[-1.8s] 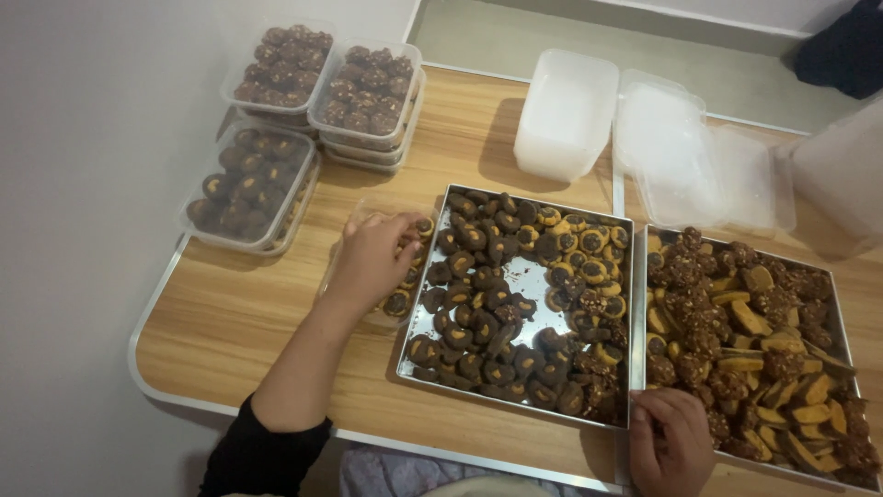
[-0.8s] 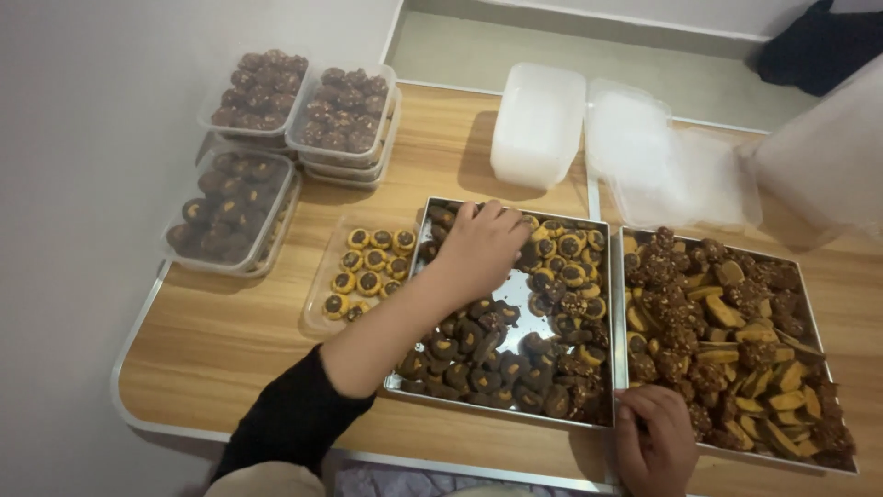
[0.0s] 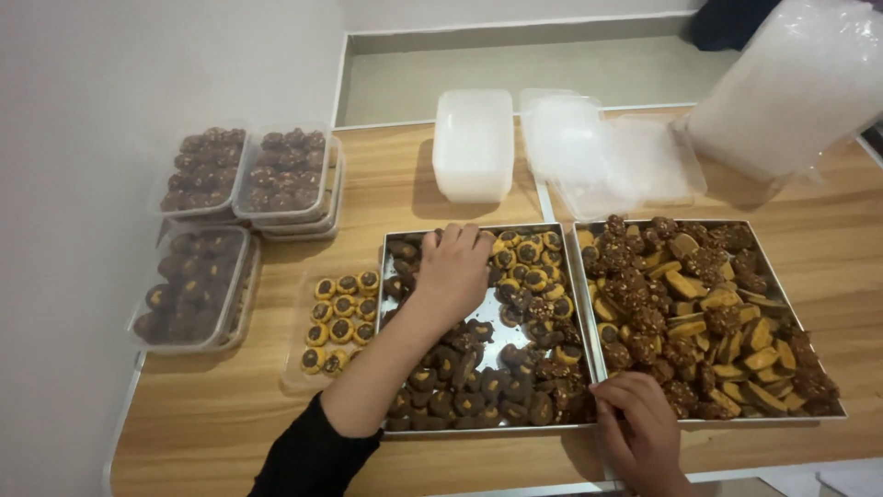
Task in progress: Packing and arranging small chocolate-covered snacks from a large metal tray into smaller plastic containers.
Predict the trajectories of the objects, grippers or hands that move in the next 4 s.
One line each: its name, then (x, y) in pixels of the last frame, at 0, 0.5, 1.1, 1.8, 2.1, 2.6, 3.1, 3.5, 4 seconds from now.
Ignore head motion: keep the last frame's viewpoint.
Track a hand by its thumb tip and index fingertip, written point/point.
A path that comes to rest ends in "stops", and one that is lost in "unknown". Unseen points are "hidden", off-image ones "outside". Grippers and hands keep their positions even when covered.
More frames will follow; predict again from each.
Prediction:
round yellow cookie with chocolate center: hidden hidden hidden (338, 263) (349, 300) (337, 293) (340, 285) (348, 285) hidden
left hand: (482, 267)/(491, 239) (499, 265)/(496, 235) (484, 265)/(492, 241) (348, 273)/(343, 250) (361, 312)/(358, 291) (354, 305)/(341, 290) (350, 296)/(343, 293) (343, 293)/(350, 280) (354, 287)/(354, 272)

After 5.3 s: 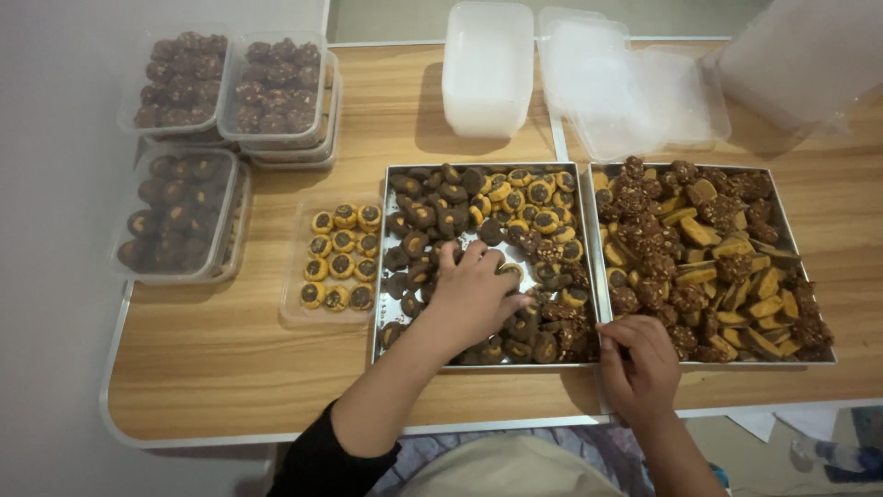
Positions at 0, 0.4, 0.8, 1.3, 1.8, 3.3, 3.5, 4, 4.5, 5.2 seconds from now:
round yellow cookie with chocolate center: hidden hidden hidden hidden hidden hidden hidden (638, 349) (633, 316) (531, 287)
left hand: (529, 299)/(513, 291) (524, 298)/(513, 293) (511, 290)/(514, 287) (517, 288)/(515, 284) (503, 282)/(509, 281) (508, 288)/(510, 280) stops
right hand: (608, 337)/(600, 329) (608, 337)/(600, 330) (607, 335)/(601, 329) (606, 334)/(598, 327) (607, 338)/(598, 331) (634, 362)/(641, 341) (634, 367)/(640, 335) (634, 362)/(640, 349) (620, 336)/(637, 307) (598, 288)/(600, 271)

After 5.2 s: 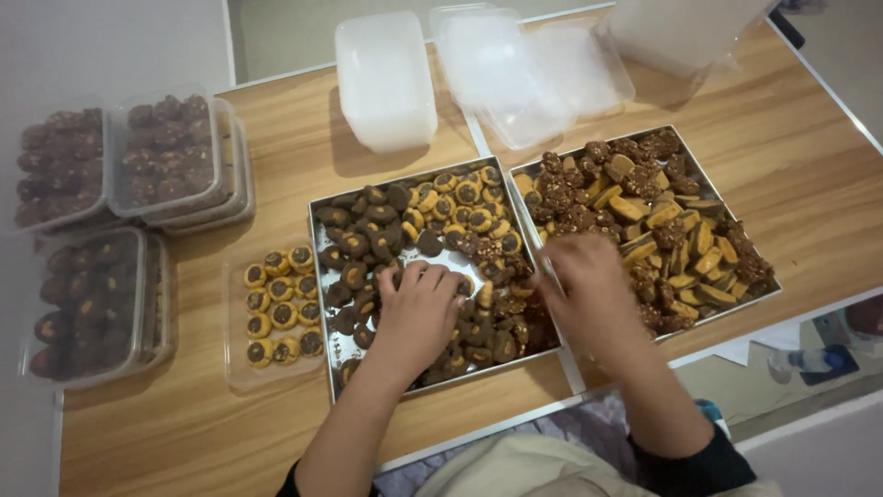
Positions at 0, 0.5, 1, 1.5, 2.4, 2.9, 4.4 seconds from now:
right hand: (538, 277)/(536, 261) (570, 247)/(565, 215) (560, 244)/(560, 217) (598, 204)/(603, 183) (555, 268)/(554, 244) (569, 270)/(554, 245) (582, 265)/(575, 246)

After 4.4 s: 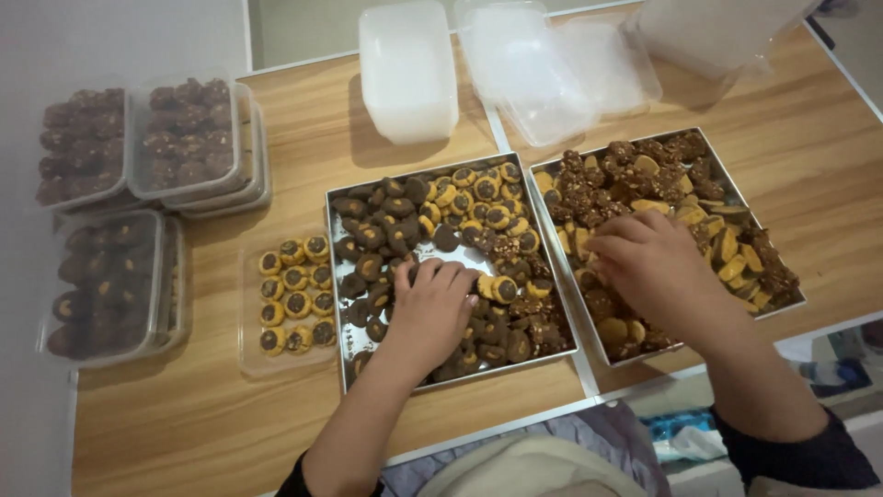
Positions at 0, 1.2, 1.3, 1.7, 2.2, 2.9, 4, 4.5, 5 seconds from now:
round yellow cookie with chocolate center: (486, 287) (486, 287) (486, 287) (486, 287) (486, 287) (484, 286) (467, 261) stops
round yellow cookie with chocolate center: hidden (592, 284) (591, 284) (537, 290) (519, 282) stops
left hand: (473, 298)/(474, 278) (470, 298)/(477, 277) (471, 297)/(478, 277) (474, 296)/(476, 278) (472, 297)/(473, 277) (470, 298)/(486, 274) (455, 279)/(450, 272) stops
right hand: (598, 266)/(592, 247) (603, 290)/(585, 280) (601, 291)/(585, 280) (543, 305)/(548, 292) (565, 269)/(567, 250) (615, 347)/(640, 355) (604, 339)/(618, 333) (610, 336)/(618, 334) (603, 338)/(622, 341)

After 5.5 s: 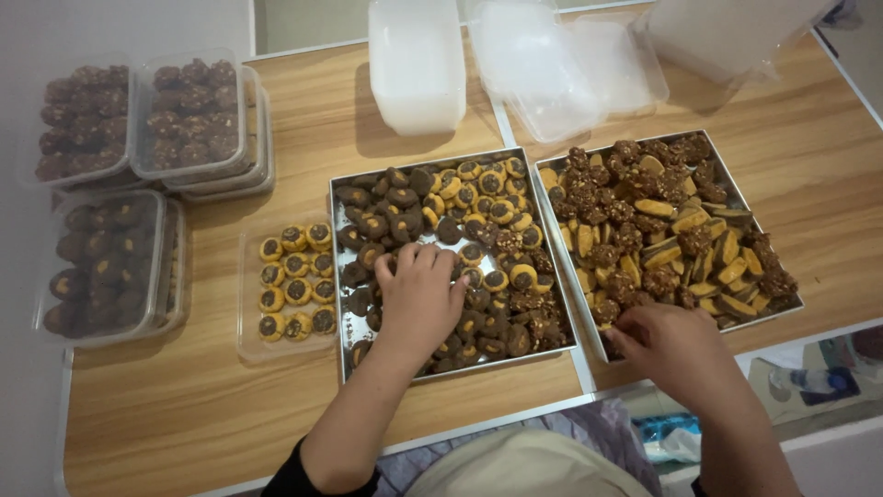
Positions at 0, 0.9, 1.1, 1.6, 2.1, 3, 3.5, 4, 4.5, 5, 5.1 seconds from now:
round yellow cookie with chocolate center: (607, 329) (602, 296) (551, 263) (526, 257) stops
right hand: (609, 333)/(625, 342) (613, 302)/(611, 298) (557, 274)/(560, 260) (545, 281)/(539, 269) (642, 324)/(640, 317) (637, 332)/(653, 355) (633, 340)/(629, 345) (632, 338)/(630, 338) (632, 334)/(638, 351) (627, 342)/(623, 337) (628, 342)/(620, 337)

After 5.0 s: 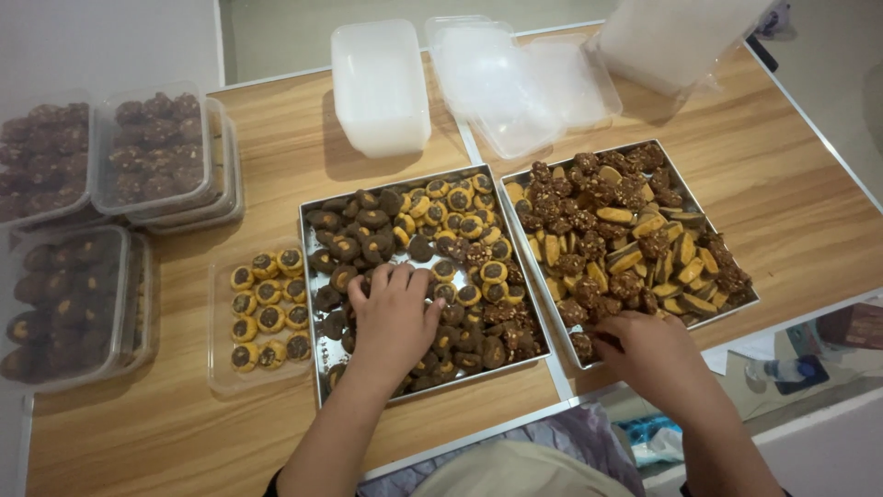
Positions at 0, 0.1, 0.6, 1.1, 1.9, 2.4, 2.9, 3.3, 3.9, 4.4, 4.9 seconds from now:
round yellow cookie with chocolate center: hidden hidden hidden hidden (544, 314) (515, 289) (504, 305) stops
right hand: (598, 344)/(595, 340) (599, 345)/(593, 340) (599, 348)/(604, 350) (600, 345)/(608, 351) (547, 326)/(557, 326) (513, 294)/(515, 282) (512, 319)/(514, 310) (611, 275)/(609, 264) (579, 300)/(594, 275) (605, 294)/(610, 274) (583, 301)/(584, 281)

